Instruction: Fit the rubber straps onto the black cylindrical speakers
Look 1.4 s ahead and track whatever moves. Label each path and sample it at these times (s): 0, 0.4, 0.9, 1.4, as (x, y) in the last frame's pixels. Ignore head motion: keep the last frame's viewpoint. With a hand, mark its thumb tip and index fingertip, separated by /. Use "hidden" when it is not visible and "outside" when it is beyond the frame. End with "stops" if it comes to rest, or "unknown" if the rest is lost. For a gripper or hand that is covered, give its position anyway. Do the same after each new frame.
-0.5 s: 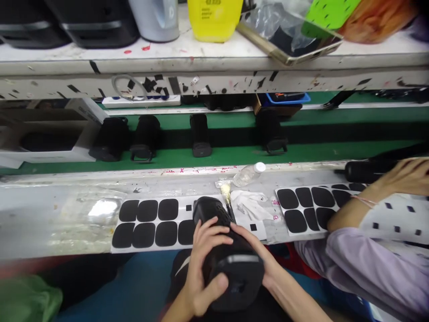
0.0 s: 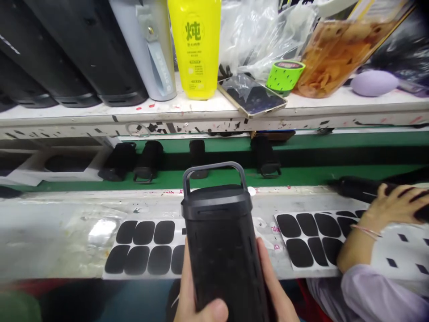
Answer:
black cylindrical speaker with handle: (224, 261) (228, 242) (237, 236) (236, 241)
left hand: (222, 271)/(202, 219) (234, 261)/(200, 213) (218, 265)/(208, 220) (210, 269)/(218, 245)
right hand: (237, 293)/(245, 230) (239, 274)/(249, 222) (242, 267)/(250, 212) (263, 254)/(244, 212)

